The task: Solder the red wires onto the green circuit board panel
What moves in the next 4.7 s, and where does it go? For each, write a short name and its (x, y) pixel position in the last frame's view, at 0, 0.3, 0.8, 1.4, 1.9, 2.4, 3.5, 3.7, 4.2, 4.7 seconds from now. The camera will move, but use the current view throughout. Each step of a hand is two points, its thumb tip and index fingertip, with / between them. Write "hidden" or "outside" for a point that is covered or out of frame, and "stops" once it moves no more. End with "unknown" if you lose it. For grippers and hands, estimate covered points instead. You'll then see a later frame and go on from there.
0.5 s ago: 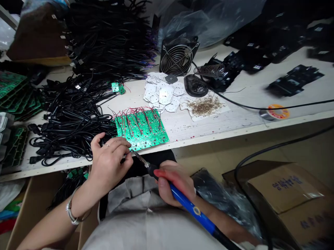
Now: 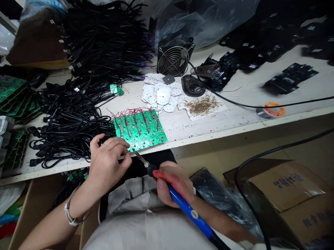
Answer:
blue soldering iron: (175, 194) (173, 195) (174, 194) (182, 190) (220, 154) (243, 124) (208, 157) (188, 168) (179, 175) (178, 178)
black USB cable: (107, 138) (107, 137) (108, 137) (108, 136) (106, 137) (107, 137) (107, 131) stops
left hand: (127, 150)/(127, 156) (128, 149)/(127, 156) (128, 148)/(127, 156) (127, 149)/(127, 156) (127, 149)/(127, 156) (127, 151)/(127, 155) (127, 144)/(128, 149) (126, 146)/(127, 151) stops
right hand: (161, 178)/(151, 175) (159, 179)/(151, 176) (159, 178)/(152, 174) (166, 173)/(159, 170) (211, 138)/(203, 135) (238, 107)/(229, 109) (195, 140)/(185, 140) (170, 155)/(161, 155) (164, 162)/(156, 160) (162, 165)/(157, 163)

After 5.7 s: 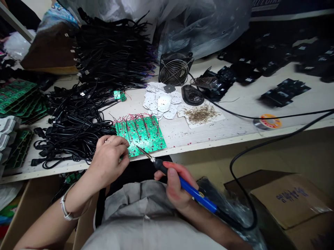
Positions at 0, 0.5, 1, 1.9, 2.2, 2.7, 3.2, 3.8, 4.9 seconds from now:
blue soldering iron: (182, 183) (190, 181) (189, 182) (172, 192) (181, 189) (190, 183) (189, 182) (188, 181) (198, 173)
black USB cable: (109, 135) (108, 135) (108, 135) (107, 134) (108, 134) (107, 134) (108, 134) (108, 133) (105, 154)
left hand: (126, 152)/(126, 158) (126, 151)/(126, 158) (125, 152)/(125, 157) (125, 151)/(125, 157) (125, 151)/(125, 157) (124, 152)/(125, 157) (125, 152)/(125, 157) (125, 151)/(126, 157) (109, 101)/(107, 102)
right hand: (168, 169)/(161, 165) (176, 166)/(171, 161) (175, 169)/(168, 164) (157, 175)/(153, 173) (165, 170)/(162, 165) (175, 166)/(172, 160) stops

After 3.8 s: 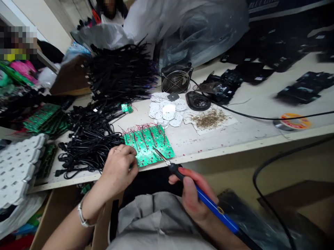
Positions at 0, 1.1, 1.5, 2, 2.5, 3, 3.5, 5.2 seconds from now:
blue soldering iron: (199, 192) (209, 184) (213, 181) (219, 183) (233, 183) (229, 188) (192, 169) hidden
black USB cable: (117, 144) (115, 164) (115, 164) (115, 164) (115, 164) hidden hidden hidden
black USB cable: hidden hidden (112, 90) (100, 76) (90, 142) (120, 137) (121, 148) (102, 162)
left hand: (134, 161)/(135, 167) (118, 115)/(116, 116) (115, 95)/(115, 93) (101, 76)/(99, 79) (85, 147)/(85, 146) (155, 139)/(154, 136) (157, 148)/(159, 148) (136, 156)/(138, 157)

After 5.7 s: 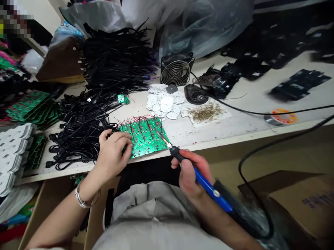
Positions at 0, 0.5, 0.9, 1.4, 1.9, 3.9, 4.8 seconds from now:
blue soldering iron: (197, 175) (188, 178) (178, 174) (171, 169) (170, 168) hidden hidden
right hand: (181, 160)/(179, 152) (168, 162)/(164, 160) (159, 157)/(156, 156) (155, 152)/(151, 154) (153, 153)/(151, 154) unknown

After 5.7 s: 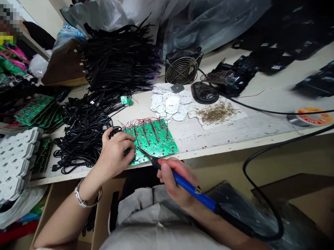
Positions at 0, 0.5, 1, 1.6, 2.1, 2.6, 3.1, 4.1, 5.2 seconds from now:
blue soldering iron: (181, 181) (178, 183) (189, 167) (188, 168) (189, 168) (192, 167) (216, 170) (216, 172) (211, 186)
black USB cable: (114, 130) (115, 130) (115, 130) (115, 130) (115, 130) (116, 127) (117, 161) (117, 161) hidden
black USB cable: hidden hidden hidden hidden hidden hidden (132, 74) (94, 89) (107, 128)
left hand: (132, 148)/(134, 152) (132, 148)/(134, 153) (132, 148)/(134, 152) (132, 148)/(133, 153) (132, 148)/(133, 152) (133, 149)/(135, 152) (133, 79)/(133, 78) (80, 85)/(72, 81) (145, 151)/(144, 156)
right hand: (163, 163)/(158, 165) (161, 165)/(157, 165) (175, 154)/(175, 147) (174, 154)/(174, 147) (174, 154)/(174, 147) (177, 153)/(177, 147) (200, 153)/(202, 145) (200, 153)/(200, 146) (193, 168)/(192, 158)

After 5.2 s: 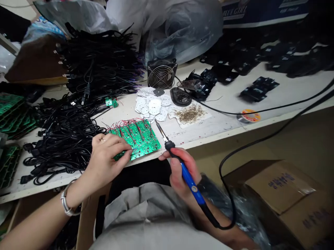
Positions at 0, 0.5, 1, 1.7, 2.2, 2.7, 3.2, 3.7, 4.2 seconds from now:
blue soldering iron: (185, 172) (157, 165) (152, 169) (188, 198) (182, 198) (179, 199) (184, 197) (184, 191) (181, 186)
black USB cable: (92, 128) (91, 129) (91, 131) (98, 136) stops
left hand: (130, 149)/(130, 154) (129, 152)/(130, 156) (127, 157)/(130, 161) (133, 156)/(134, 160) stops
right hand: (172, 159)/(170, 151) (142, 155)/(139, 151) (137, 156)/(136, 159) (170, 182)/(166, 180) (167, 181)/(162, 178) (163, 184)/(158, 181) (167, 181)/(165, 176) (168, 177)/(165, 173) (165, 173)/(161, 170)

